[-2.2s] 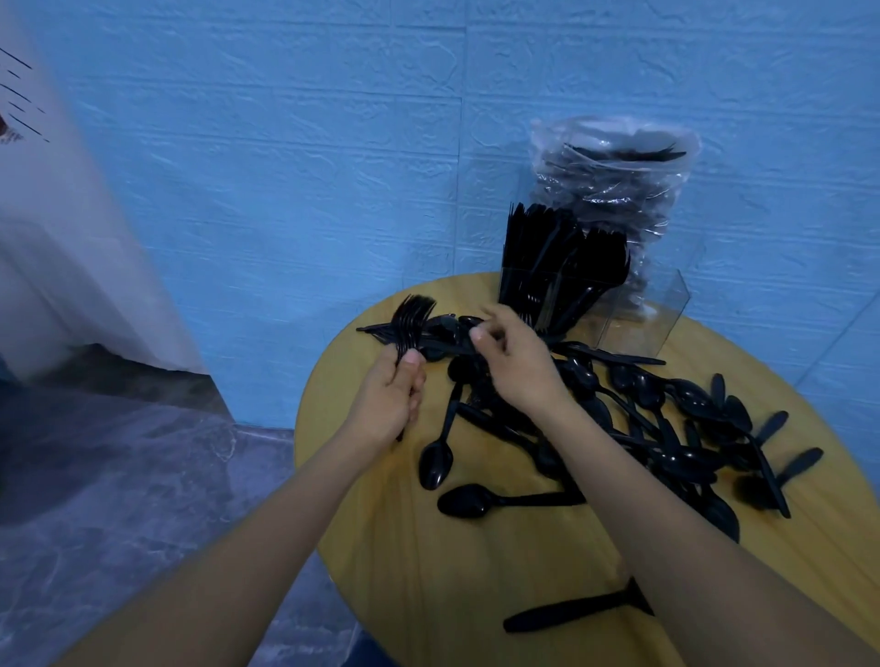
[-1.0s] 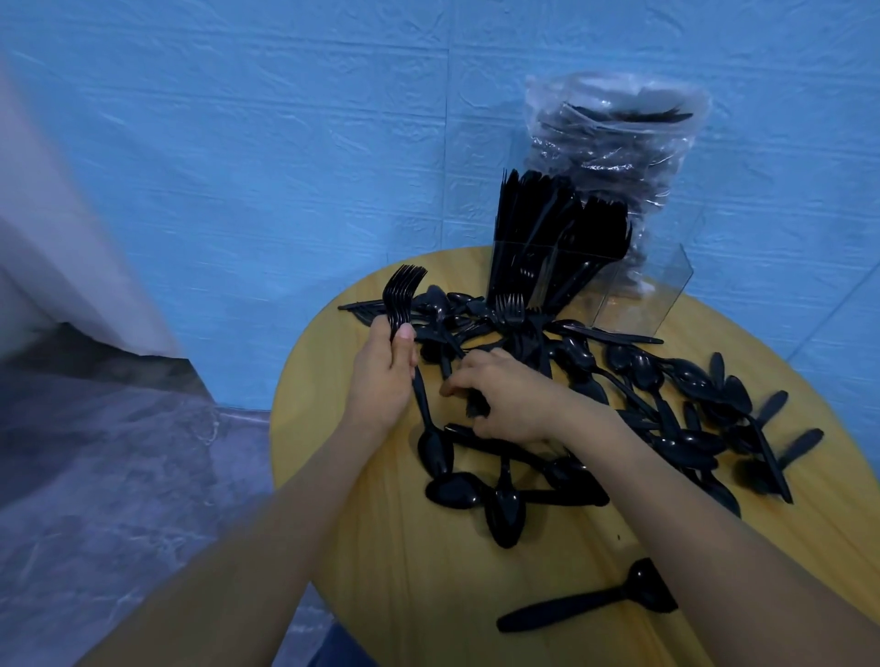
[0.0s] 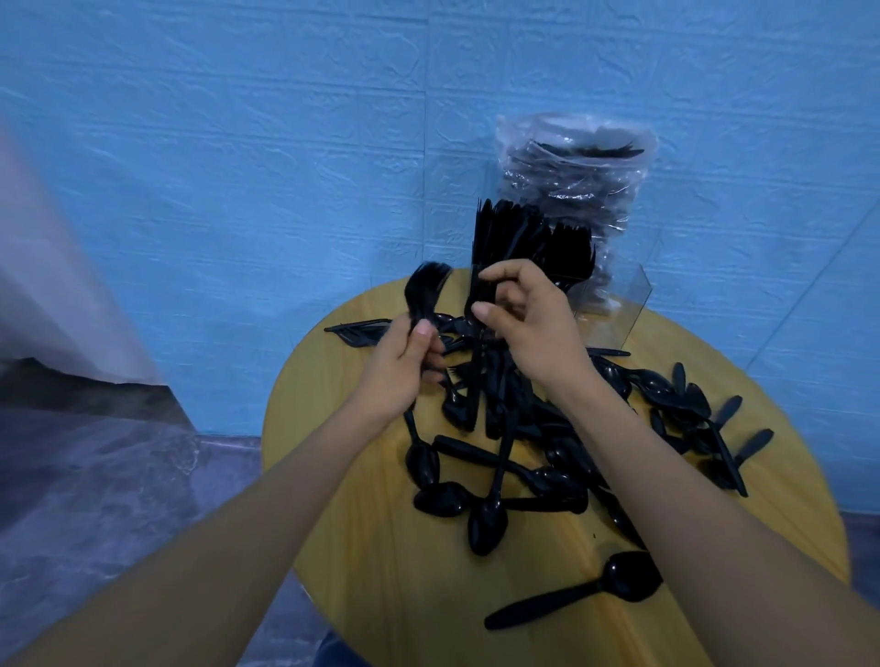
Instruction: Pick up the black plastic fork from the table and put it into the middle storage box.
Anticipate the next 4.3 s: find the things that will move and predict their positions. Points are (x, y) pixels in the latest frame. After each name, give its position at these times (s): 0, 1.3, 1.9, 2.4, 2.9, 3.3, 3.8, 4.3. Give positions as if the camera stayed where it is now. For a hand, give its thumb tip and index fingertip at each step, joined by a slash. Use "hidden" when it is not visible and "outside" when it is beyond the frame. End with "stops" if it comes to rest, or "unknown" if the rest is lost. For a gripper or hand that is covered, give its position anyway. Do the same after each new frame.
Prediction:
bunch of black plastic forks: (421, 316) (571, 317) (604, 242) (598, 235) (553, 251) (559, 259) hidden hidden
left hand: (424, 319)/(437, 337) (585, 326)/(602, 336) (525, 250)/(539, 255) (510, 294)/(536, 268) (507, 291)/(538, 264) (511, 296)/(535, 266) (500, 364)/(489, 337) (505, 362)/(483, 354)
right hand: (476, 302)/(477, 281) (584, 284)/(574, 267) (628, 213)/(631, 223) (629, 197)/(637, 216) (563, 229)/(570, 228) (560, 256)/(576, 235) (563, 374)/(564, 351) (573, 366)/(571, 352)

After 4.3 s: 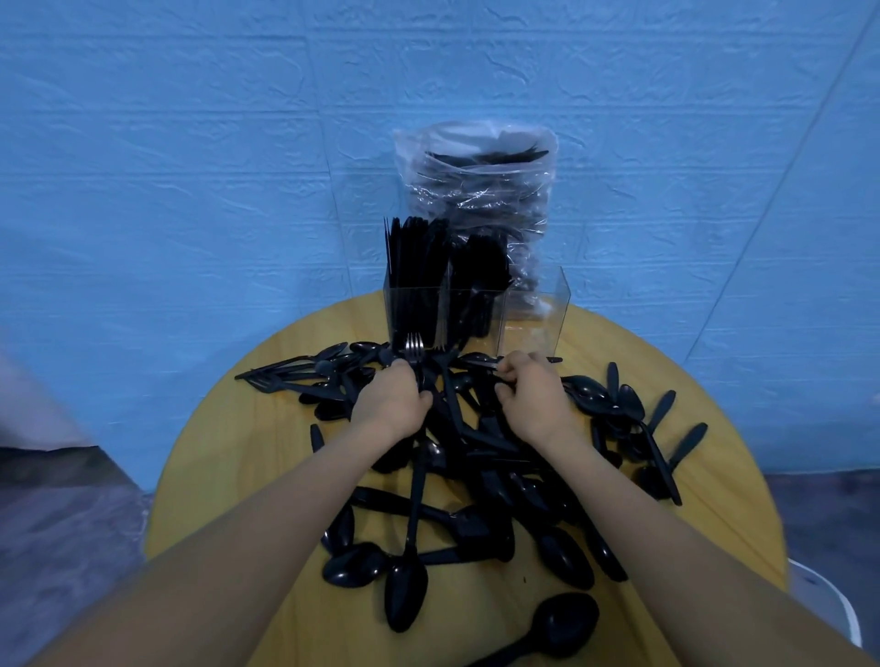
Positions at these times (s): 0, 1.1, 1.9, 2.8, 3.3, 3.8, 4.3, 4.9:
bunch of black plastic forks: (415, 369) (398, 363) (412, 369) (426, 397) (406, 386) (354, 364) stops
black plastic fork: hidden (444, 362) (448, 343) hidden hidden hidden hidden hidden
black plastic fork: hidden hidden hidden hidden hidden (419, 371) (426, 373) (451, 336)
left hand: (430, 387)/(407, 381) (405, 351)/(428, 349) (418, 365)/(428, 389) (433, 383)/(469, 399) (404, 392)/(426, 402) (356, 376)/(375, 370) stops
right hand: (501, 382)/(499, 367) (445, 356)/(441, 354) (447, 342)/(438, 369) (446, 349)/(446, 325) (435, 345)/(425, 333) (429, 388)/(436, 383) (441, 375)/(426, 357) (443, 335)/(453, 332)

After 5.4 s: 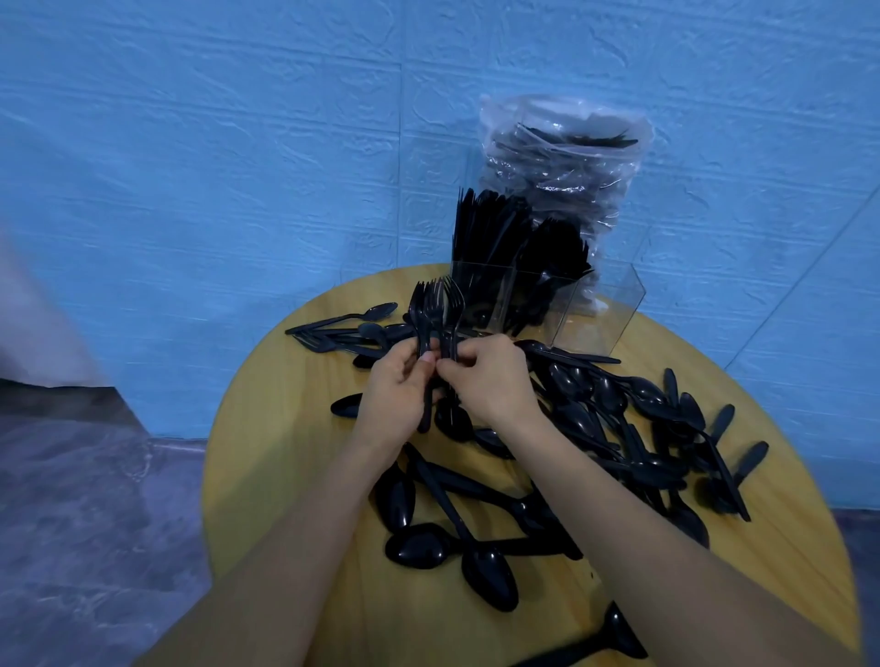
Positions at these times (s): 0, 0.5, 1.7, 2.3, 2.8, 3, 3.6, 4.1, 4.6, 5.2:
bunch of black plastic forks: (424, 341) (429, 345) (436, 347) (453, 343) (476, 380) (484, 385) (433, 377) (286, 312) (299, 314) (300, 315)
black plastic fork: hidden hidden hidden hidden hidden hidden hidden (353, 343) (364, 357) (343, 320)
left hand: (428, 351)/(448, 340) (432, 350)/(451, 345) (427, 348)/(455, 359) (445, 326)/(478, 348) (486, 365)/(523, 390) (500, 350)/(514, 403) (428, 380)/(447, 407) (281, 321)/(304, 326) (293, 326)/(314, 331) (296, 325)/(313, 335)
right hand: (439, 357)/(444, 384) (437, 362)/(445, 362) (431, 353)/(451, 335) (500, 274)/(518, 270) (520, 289)/(527, 257) (515, 305)/(494, 267) (460, 310)/(446, 325) (370, 350)/(372, 323) (364, 354)/(372, 348) (336, 321)/(336, 338)

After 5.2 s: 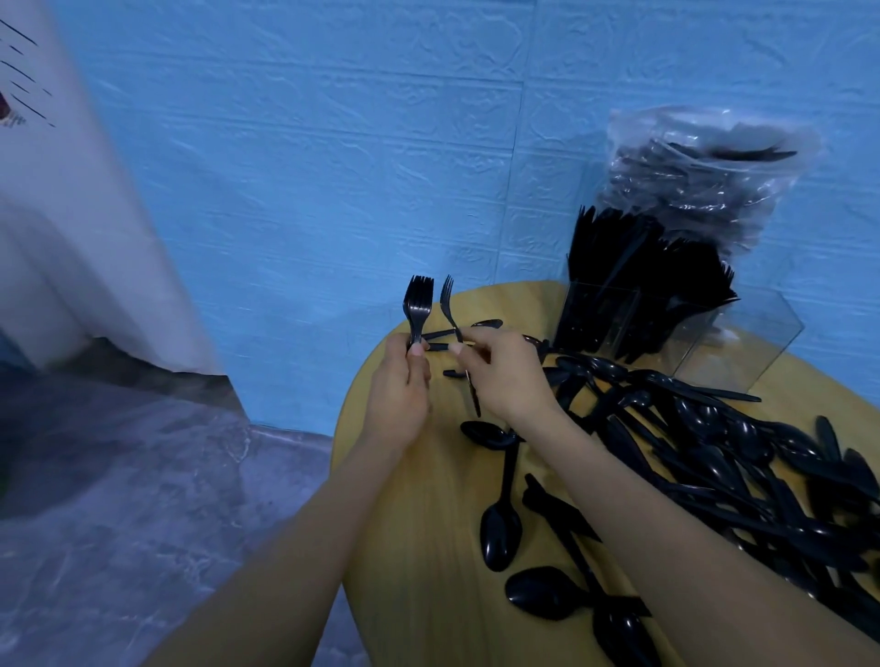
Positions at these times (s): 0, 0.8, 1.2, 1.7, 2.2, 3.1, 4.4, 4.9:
bunch of black plastic forks: (417, 330) (432, 332) (449, 332) (426, 336) (452, 335) (502, 334) (569, 454) (575, 449)
black plastic fork: (459, 337) (442, 327) hidden hidden hidden hidden hidden hidden
left hand: (414, 339)/(428, 349) (438, 343)/(444, 356) (449, 340)/(459, 354) (429, 344)/(443, 353) (454, 344)/(462, 358) (504, 344)/(507, 363) (562, 482)/(552, 498) (577, 482)/(554, 479)
right hand: (454, 339)/(450, 354) (442, 329)/(432, 346) (483, 327)/(488, 368) (526, 397)/(521, 374) (592, 408)/(594, 379) (598, 399)/(590, 389) (759, 601)/(773, 538) (847, 537)/(858, 490)

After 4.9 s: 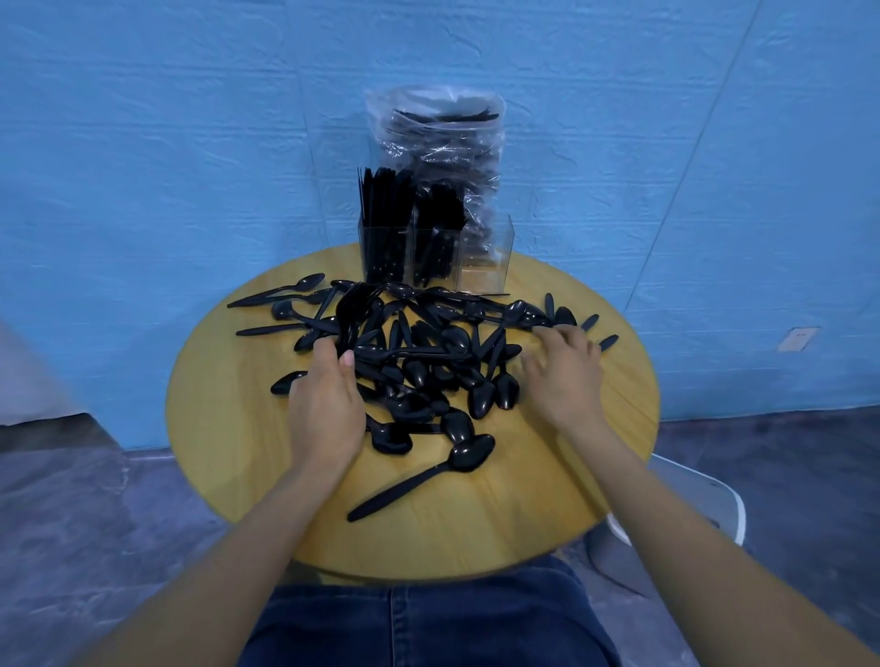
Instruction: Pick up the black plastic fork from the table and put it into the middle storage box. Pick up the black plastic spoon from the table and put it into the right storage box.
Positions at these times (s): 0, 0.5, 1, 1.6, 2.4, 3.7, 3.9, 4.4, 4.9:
bunch of black plastic forks: (345, 330) (382, 280) (455, 243) (458, 206) (442, 206) hidden hidden hidden hidden
black plastic spoon: (426, 476) (426, 476) (426, 476) (426, 476) (426, 476) (426, 476) (431, 472) (349, 393) (350, 355)
black plastic spoon: hidden hidden hidden hidden hidden hidden hidden (422, 412) (417, 394)
left hand: (345, 349)/(340, 358) (385, 291)/(378, 296) (453, 254)/(452, 273) (443, 219)/(451, 223) (413, 241)/(429, 214) (446, 426)/(440, 419) (453, 465)/(438, 443) (362, 392)/(352, 404) (347, 364)/(362, 370)
right hand: (527, 349)/(538, 323) (521, 306)/(531, 299) (468, 236)/(460, 242) (458, 186)/(469, 195) (436, 177)/(446, 178) (471, 370)/(473, 355) (483, 396)/(481, 384) (429, 374)/(440, 375) (429, 387)/(423, 375)

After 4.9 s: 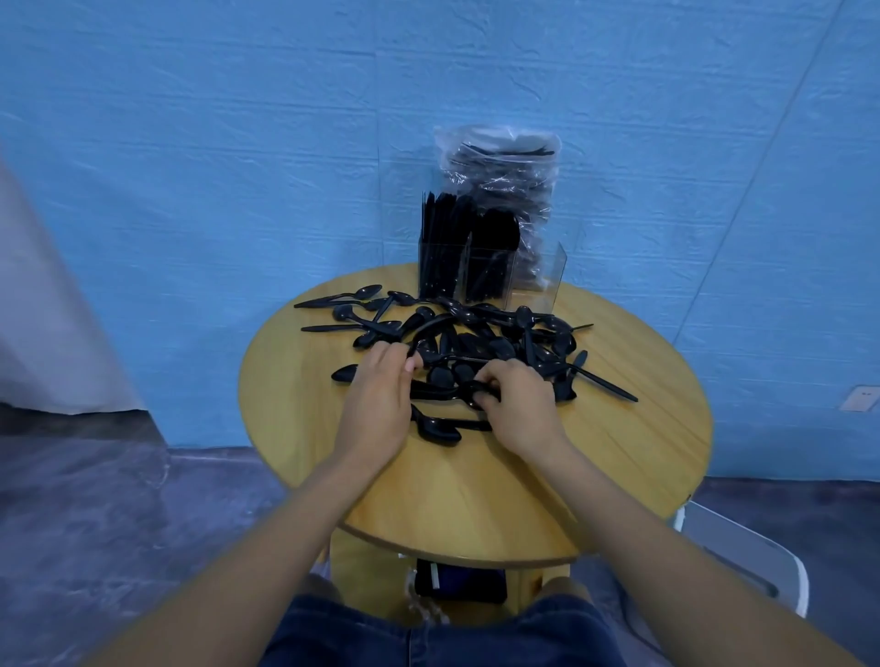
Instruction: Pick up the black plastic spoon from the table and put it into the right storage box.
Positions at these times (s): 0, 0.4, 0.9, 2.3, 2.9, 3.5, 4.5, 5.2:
black plastic spoon: (411, 347) (458, 327) (483, 306) (358, 363) (352, 359) (429, 350) (412, 346) (417, 330)
black plastic spoon: (467, 393) (499, 318) (504, 289) hidden hidden hidden hidden hidden
black plastic spoon: hidden (472, 421) (472, 421) (429, 402) (450, 330) (454, 329) hidden hidden
black plastic spoon: hidden hidden hidden hidden hidden hidden (497, 312) (475, 344)
left hand: (408, 355)/(419, 364) (459, 330)/(474, 345) (491, 309)/(512, 332) (354, 365)/(376, 378) (352, 361)/(372, 374) (431, 350)/(445, 365) (421, 349)/(424, 373) (425, 330)/(435, 354)
right hand: (479, 388)/(474, 377) (502, 321)/(490, 308) (514, 282)/(530, 264) (415, 412)/(442, 424) (436, 352)/(434, 354) (452, 330)/(454, 353) (498, 323)/(477, 337) (506, 310)/(502, 311)

